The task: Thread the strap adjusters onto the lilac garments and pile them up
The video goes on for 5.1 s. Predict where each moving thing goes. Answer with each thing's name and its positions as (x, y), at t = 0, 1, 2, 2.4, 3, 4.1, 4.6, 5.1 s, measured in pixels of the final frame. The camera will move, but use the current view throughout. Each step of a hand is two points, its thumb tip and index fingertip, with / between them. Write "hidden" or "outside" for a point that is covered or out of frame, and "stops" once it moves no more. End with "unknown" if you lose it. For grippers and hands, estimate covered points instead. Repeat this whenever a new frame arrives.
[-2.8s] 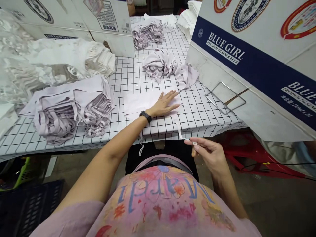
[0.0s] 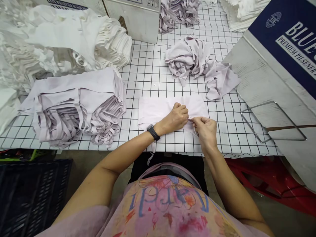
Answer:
lilac strappy camisole top: (172, 112) (175, 120) (175, 122) (172, 125) (173, 125) (174, 116) stops
left hand: (187, 116)/(184, 122) (157, 140)/(160, 128) (158, 140)/(159, 126) (158, 141)/(158, 126) (158, 141)/(158, 126) (162, 121)/(163, 120) (161, 117)/(162, 117) (160, 116)/(160, 117)
right hand: (191, 118)/(193, 124) (150, 161)/(150, 157) (151, 161)/(151, 154) (168, 186)/(167, 188) (199, 196)/(190, 188) (169, 132)/(169, 135) (166, 125)/(168, 126) (163, 122)/(165, 125)

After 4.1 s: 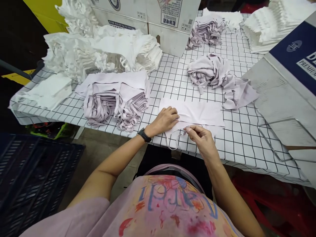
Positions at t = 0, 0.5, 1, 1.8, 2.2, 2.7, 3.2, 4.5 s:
left hand: (179, 120)/(179, 120) (178, 116)/(178, 117) (177, 115)/(177, 117) (178, 117)/(175, 122) (178, 117)/(175, 123) (169, 117)/(174, 117) (170, 127)/(175, 116) (174, 128)/(179, 122)
right hand: (186, 128)/(185, 131) (183, 122)/(184, 124) (181, 119)/(182, 123) (179, 119)/(182, 126) (181, 118)/(183, 124) (191, 126)/(188, 128) (212, 133)/(211, 123) (197, 130)/(196, 120)

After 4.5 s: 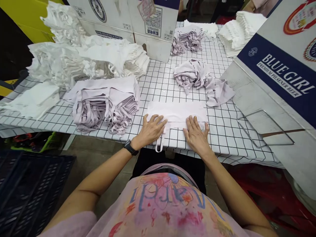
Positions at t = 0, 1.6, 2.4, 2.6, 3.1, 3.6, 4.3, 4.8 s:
lilac strappy camisole top: (177, 115) (124, 136) (110, 91) (111, 90) (106, 90) (102, 88) stops
lilac strappy camisole top: (219, 92) (219, 92) (219, 92) (219, 92) (219, 92) (219, 92) (213, 92) (185, 127)
left hand: (163, 127)/(168, 122) outside (75, 82)/(75, 83) (78, 81)/(79, 81) (80, 87)/(90, 90) (69, 90)/(68, 81) (211, 116)/(209, 100) (161, 126)/(172, 126)
right hand: (185, 128)/(184, 118) (185, 107)/(188, 96) (131, 78)/(131, 76) (132, 79)/(131, 78) (119, 94)/(116, 88) (155, 90)/(153, 86) (218, 95)/(214, 100) (203, 128)/(200, 130)

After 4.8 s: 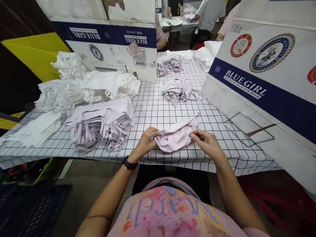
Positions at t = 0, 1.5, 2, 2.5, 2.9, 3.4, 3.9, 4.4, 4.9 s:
lilac strappy camisole top: (176, 136) (175, 124) (174, 118) (169, 129) (171, 129) (171, 130) (172, 127) (164, 122) (176, 120)
left hand: (154, 138)/(164, 137) (144, 120)/(150, 115) (132, 114)/(138, 111) (142, 146)/(145, 145) (152, 123)/(155, 122) (157, 123)/(156, 124) (146, 111)/(143, 114) (131, 101)/(130, 102) (121, 98)/(123, 101)
right hand: (190, 134)/(189, 137) (193, 112)/(192, 112) (202, 112)/(199, 106) (192, 137)/(191, 129) (184, 118)/(182, 117) (183, 121)/(185, 122) (191, 118)/(194, 122) (198, 124)/(202, 129) (209, 108)/(212, 119)

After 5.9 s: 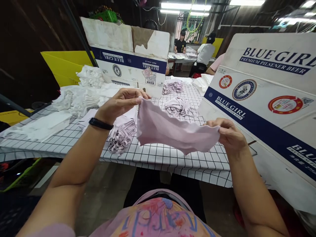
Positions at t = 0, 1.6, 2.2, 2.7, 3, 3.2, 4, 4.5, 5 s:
lilac strappy camisole top: (177, 132) (152, 126) (182, 123) (213, 112) (217, 149) (187, 146) (170, 132) stops
left hand: (145, 101)/(142, 103) (141, 90)/(137, 90) (145, 103)/(139, 104) (122, 74)/(132, 69) (115, 94)/(120, 76) (141, 119)/(140, 114) (166, 131)/(168, 127) (189, 140)/(193, 136) (191, 144)/(195, 138)
right hand: (218, 128)/(216, 131) (176, 145)/(179, 151) (222, 125)/(222, 124) unknown

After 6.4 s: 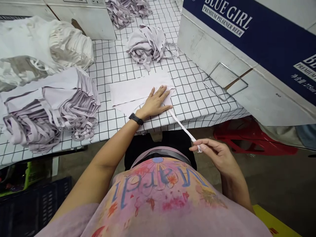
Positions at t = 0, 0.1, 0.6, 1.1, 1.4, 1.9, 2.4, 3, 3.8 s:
lilac strappy camisole top: (141, 93) (140, 92) (141, 88) (140, 90) (140, 90) (139, 87) (142, 88) (142, 87) (141, 90)
left hand: (174, 107)/(171, 90) (174, 107)/(172, 90) (175, 116)/(178, 112) (173, 117)/(171, 120) (171, 118)/(170, 121) (165, 115)/(165, 119) (156, 97)/(157, 93) (154, 89)/(154, 91) (154, 90)/(154, 93)
right hand: (198, 143)/(193, 143) (198, 139)/(190, 136) (182, 117)/(180, 122) (174, 124)/(173, 129) (171, 123)/(169, 113) (167, 119)/(166, 117) (165, 102)/(166, 106) (156, 90)/(159, 95) (156, 91)/(161, 94)

